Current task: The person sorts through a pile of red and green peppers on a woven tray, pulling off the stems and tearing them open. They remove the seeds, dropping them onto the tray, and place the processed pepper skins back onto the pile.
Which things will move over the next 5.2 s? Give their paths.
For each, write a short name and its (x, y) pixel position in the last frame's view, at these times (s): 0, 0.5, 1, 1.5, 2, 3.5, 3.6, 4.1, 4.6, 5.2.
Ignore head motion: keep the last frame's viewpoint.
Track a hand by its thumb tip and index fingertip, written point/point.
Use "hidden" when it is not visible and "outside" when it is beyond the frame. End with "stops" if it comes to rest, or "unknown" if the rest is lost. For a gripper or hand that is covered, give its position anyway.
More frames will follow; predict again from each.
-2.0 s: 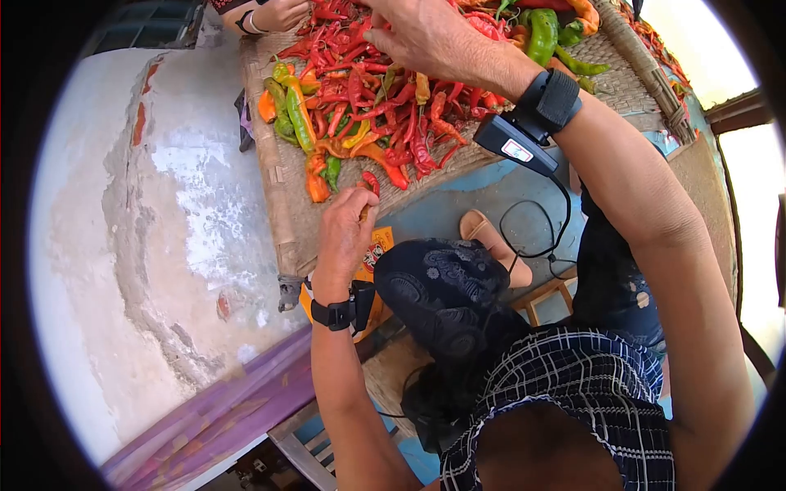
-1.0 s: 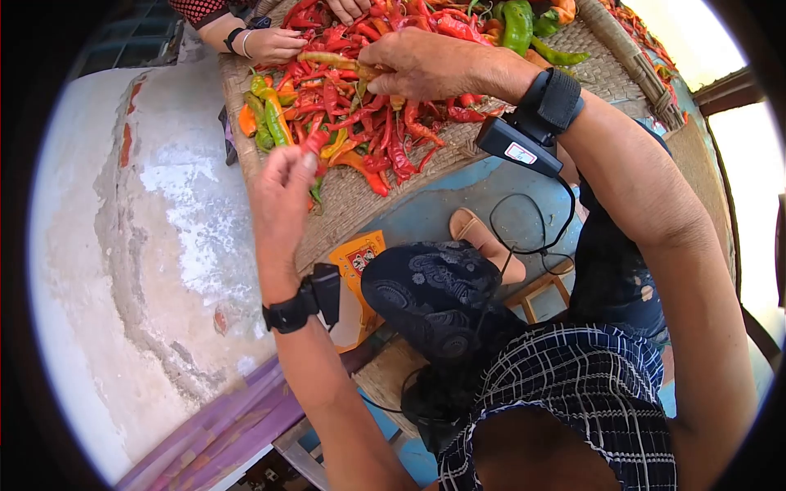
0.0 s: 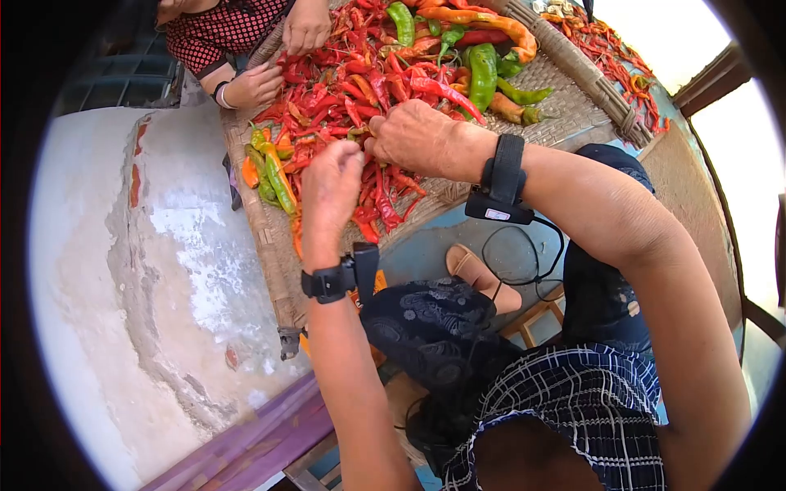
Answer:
thin yellow-orange pepper: (331, 132) (312, 113) (313, 94) (313, 94) (313, 94) hidden hidden hidden hidden hidden
curved orange-red pepper: hidden hidden hidden hidden hidden (357, 108) (357, 108) (273, 83) (332, 65) (332, 65)
left hand: (357, 156)/(354, 150) (316, 127)/(317, 130) (333, 118)/(332, 111) (339, 155)/(341, 144) (334, 144)/(326, 144) (353, 109)/(349, 111) (336, 112)/(341, 110) (255, 113)/(259, 109) (390, 153)/(382, 151) (246, 104)/(247, 106)
right hand: (394, 149)/(385, 140) (368, 102)/(369, 86) (412, 159)/(398, 150) (408, 145)/(391, 127) (414, 143)/(404, 133) (372, 113)/(365, 78) (367, 128)/(362, 98) (386, 99)/(383, 75) (427, 129)/(413, 116) (381, 105)/(394, 96)

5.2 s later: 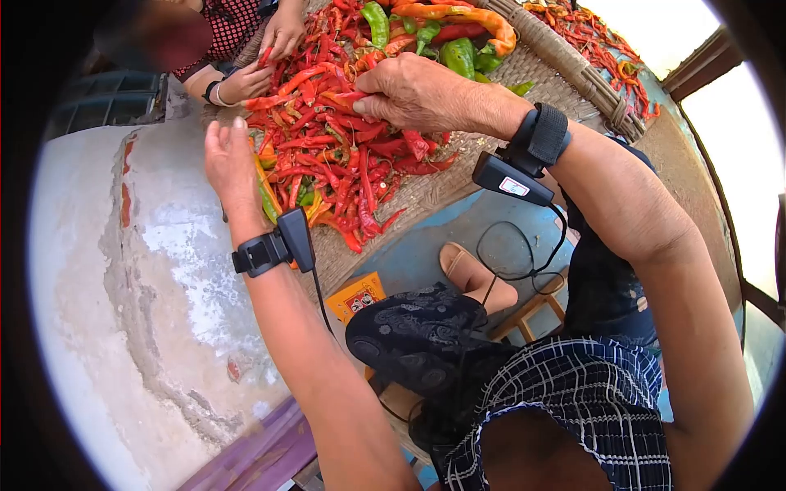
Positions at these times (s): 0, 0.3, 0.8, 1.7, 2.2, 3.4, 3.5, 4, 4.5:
broad red pepper: (348, 98) (332, 81) (286, 107) hidden hidden hidden hidden hidden hidden
left hand: (224, 121)/(225, 121) (334, 170)/(320, 168) (273, 109)/(265, 102) (327, 119)/(326, 119) (298, 104)/(296, 96) (382, 121)/(368, 102) (379, 123)/(374, 112) (253, 80)/(247, 77) (375, 116)/(367, 112)
right hand: (357, 113)/(372, 102) (339, 102)/(352, 99) (344, 104)/(363, 96) (351, 139)/(361, 124) (387, 140)/(393, 126) (368, 124)/(372, 109) (359, 127)/(361, 110) (382, 96)/(377, 84) (407, 94)/(403, 88)

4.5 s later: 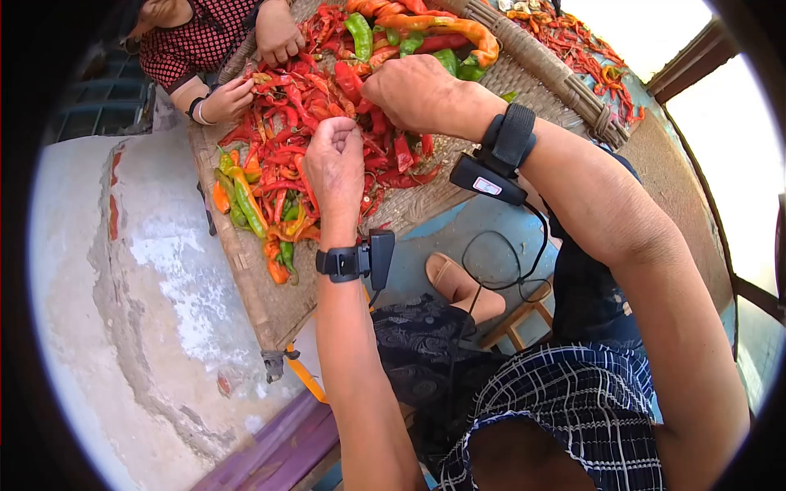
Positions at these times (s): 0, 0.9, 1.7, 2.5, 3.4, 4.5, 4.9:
tapered orange-red pepper: (303, 176) (303, 176) (334, 167) hidden hidden hidden hidden
curved red pepper: hidden hidden hidden (326, 129) (340, 124) (232, 95) hidden
left hand: (358, 128)/(351, 125) (296, 162)/(273, 156) (332, 179)/(320, 169) (327, 134)/(318, 131) (336, 132)/(333, 124) (259, 100)/(262, 99) (331, 124)/(329, 115)
right hand: (391, 105)/(386, 100) (367, 115)/(363, 100) (336, 163)/(335, 147) (366, 179)/(376, 152) (345, 128)/(362, 124) (405, 93)/(393, 92) (404, 111)/(399, 110)

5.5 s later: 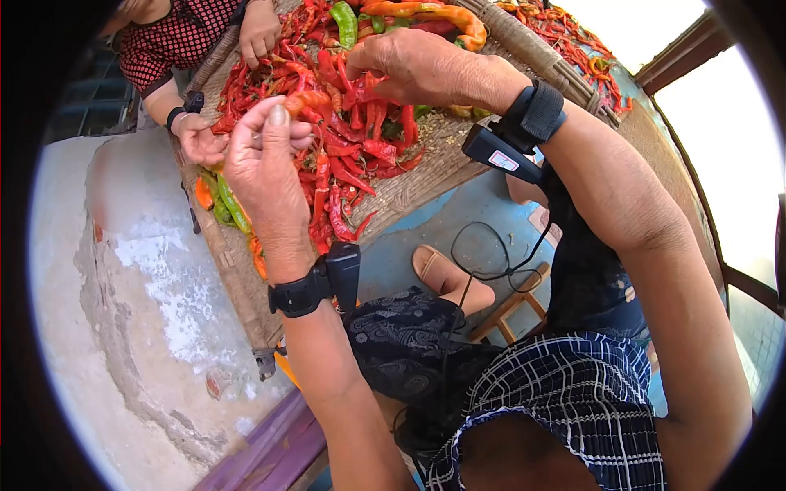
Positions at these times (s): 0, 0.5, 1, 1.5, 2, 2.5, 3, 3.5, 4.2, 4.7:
smooth red pepper: (328, 68) (328, 68) (243, 78) (267, 193) (267, 193) (267, 193) hidden hidden hidden hidden
straight red pepper: hidden hidden hidden (379, 109) (234, 71) hidden hidden hidden hidden hidden
plump red pepper: hidden hidden (330, 67) (330, 67) (330, 67) (331, 67) (286, 83) (259, 123) stops
long red pepper: hidden hidden (358, 93) (358, 93) (358, 93) (358, 93) (358, 93) (358, 93) (252, 88) hidden
narrow red pepper: hidden hidden hidden hidden hidden hidden hidden hidden (355, 109) (371, 117)
left hand: (281, 107)/(287, 98) (339, 105)/(324, 85) (231, 101)/(224, 97) (366, 119)/(353, 104) (220, 93)/(210, 89) (342, 118)/(335, 107) (247, 106)/(250, 103) (317, 115)/(314, 101) (214, 94)/(202, 96) (367, 133)/(359, 115)
right hand: (369, 88)/(350, 71) (388, 90)/(384, 82) (387, 97)/(388, 89) (401, 97)/(389, 99) (374, 77)/(367, 68) (381, 110)/(362, 99) (336, 66)/(349, 56) (383, 145)/(385, 127) (389, 108)/(393, 90) (402, 106)/(395, 99)

